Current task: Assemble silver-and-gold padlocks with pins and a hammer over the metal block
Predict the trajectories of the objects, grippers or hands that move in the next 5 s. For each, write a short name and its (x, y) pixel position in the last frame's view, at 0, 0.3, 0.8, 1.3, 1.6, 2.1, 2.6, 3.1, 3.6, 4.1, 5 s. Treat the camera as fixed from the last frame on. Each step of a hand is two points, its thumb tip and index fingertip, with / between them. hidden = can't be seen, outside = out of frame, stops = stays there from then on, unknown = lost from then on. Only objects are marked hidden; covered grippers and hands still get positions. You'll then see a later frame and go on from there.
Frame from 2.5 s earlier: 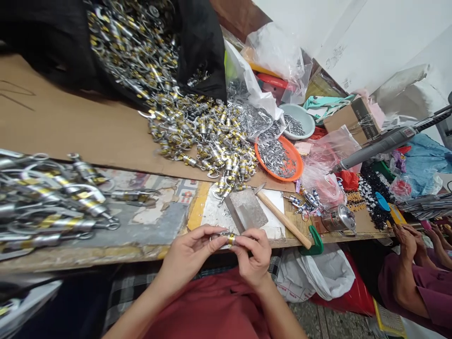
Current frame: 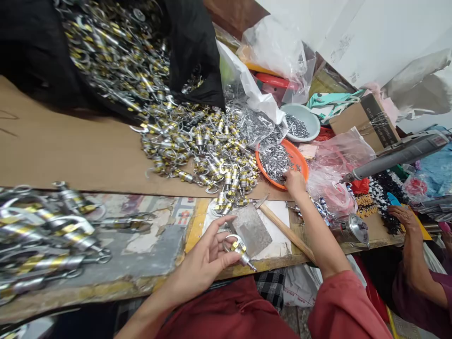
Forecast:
silver-and-gold padlock: (240, 251) (239, 249) (240, 250) (240, 249) (240, 251) (238, 252) (238, 249) (238, 248) (235, 253) (232, 257) (236, 257)
left hand: (238, 249)/(234, 220) (238, 250)/(232, 216) (241, 251)/(234, 221) (242, 251)/(237, 222) (242, 251)/(236, 223) (242, 251)/(236, 223) (241, 251)/(236, 223) (240, 251)/(235, 222) (241, 256)/(237, 222) (239, 259)/(237, 221) (237, 259)/(232, 217)
right hand: (288, 179)/(280, 179) (289, 173)/(283, 169) (258, 241)/(245, 236) (256, 241)/(237, 243) (245, 240)/(231, 236) (247, 242)/(231, 232) (245, 242)/(233, 234) (244, 244)/(233, 237) (244, 252)/(233, 244) (238, 282)/(219, 279) (286, 182)/(283, 175)

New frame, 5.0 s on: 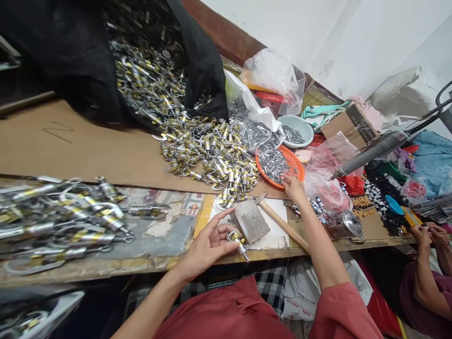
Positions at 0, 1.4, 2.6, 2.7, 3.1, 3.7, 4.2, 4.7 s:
silver-and-gold padlock: (237, 242) (233, 243) (238, 245) (237, 245) (238, 247) (240, 248) (248, 252) (240, 250)
small silver pin: hidden hidden hidden hidden hidden (271, 231) (263, 241) hidden
left hand: (238, 242)/(234, 209) (236, 248)/(238, 240) (236, 247)/(240, 243) (237, 246)/(240, 242) (237, 247)/(240, 242) (237, 248)/(242, 244) (245, 252)/(249, 247) (241, 253)/(243, 229)
right hand: (284, 182)/(281, 177) (283, 183)/(277, 176) (279, 180)/(276, 178) (279, 179)/(275, 178) (281, 177)/(277, 175) (274, 233)/(268, 234) (272, 244)/(264, 247) (255, 248)/(240, 254)

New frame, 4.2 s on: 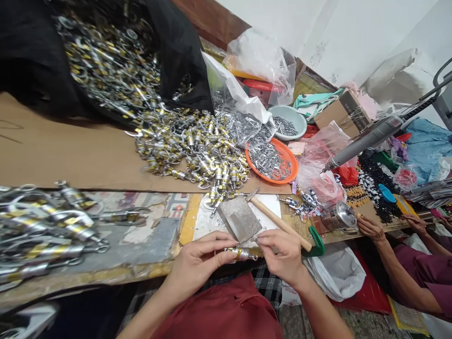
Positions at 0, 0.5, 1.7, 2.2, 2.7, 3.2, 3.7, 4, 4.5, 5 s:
silver-and-gold padlock: (239, 253) (230, 251) (234, 258) (231, 263) (232, 264) (233, 264) (238, 249) (236, 245) (231, 245) (228, 242)
small silver pin: (255, 240) hidden hidden hidden hidden hidden (264, 228) hidden hidden hidden
left hand: (235, 254)/(240, 248) (231, 255)/(233, 229) (229, 254)/(232, 250) (226, 257)/(228, 252) (226, 256)/(228, 252) (228, 255)/(230, 253) (232, 244)/(232, 241) (231, 243)/(234, 239) (227, 246)/(233, 246) (224, 243)/(235, 243)
right hand: (264, 243)/(255, 247) (246, 249)/(229, 257) (260, 240)/(256, 232) (259, 246)/(257, 242) (263, 235)/(257, 236) (265, 236)/(258, 233) (269, 231)/(262, 229) (238, 255)/(236, 244) (246, 250)/(232, 247) (236, 243)/(229, 241)

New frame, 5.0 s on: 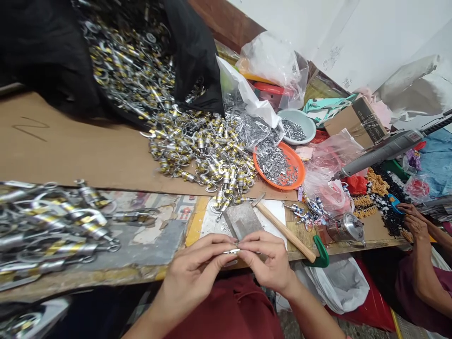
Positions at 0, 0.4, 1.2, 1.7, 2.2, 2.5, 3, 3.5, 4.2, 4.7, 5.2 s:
silver-and-gold padlock: (234, 251) (237, 254) (237, 256) (238, 257) (236, 250) (234, 247) (235, 244) stops
small flat silver metal piece: hidden hidden hidden hidden hidden hidden hidden (272, 188) (241, 223) (237, 223) (237, 223)
left hand: (230, 252)/(240, 253) (230, 255)/(239, 251) (237, 248)/(244, 256) (235, 260)/(232, 223) (230, 246)/(226, 219) (232, 243)/(228, 219) (234, 241)/(228, 219) stops
right hand: (242, 253)/(234, 250) (243, 258)/(233, 255) (237, 260)/(234, 262) (241, 251)/(242, 254) (269, 205)/(267, 209) (286, 179)/(282, 177) (280, 178)/(281, 175) (273, 192)/(270, 191) (244, 224)/(238, 216) (242, 237)/(232, 239) (243, 236)/(241, 241)

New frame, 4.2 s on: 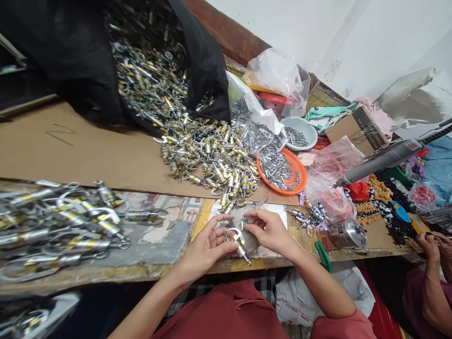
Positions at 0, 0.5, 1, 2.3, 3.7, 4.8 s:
right hand: (246, 226)/(241, 218) (244, 239)/(234, 241) (245, 238)/(243, 243) (241, 234)/(240, 238) stops

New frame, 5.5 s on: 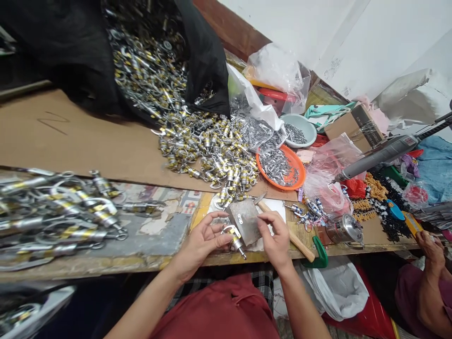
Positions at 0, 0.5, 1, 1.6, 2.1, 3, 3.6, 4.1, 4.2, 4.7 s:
right hand: (260, 221)/(255, 219) (247, 239)/(244, 228) (243, 246)/(236, 235) (250, 243)/(243, 235) (245, 253)/(239, 235) (241, 247)/(240, 234) (240, 248)/(239, 233) (243, 248)/(238, 233) (245, 247)/(238, 233) (250, 253)/(237, 232)

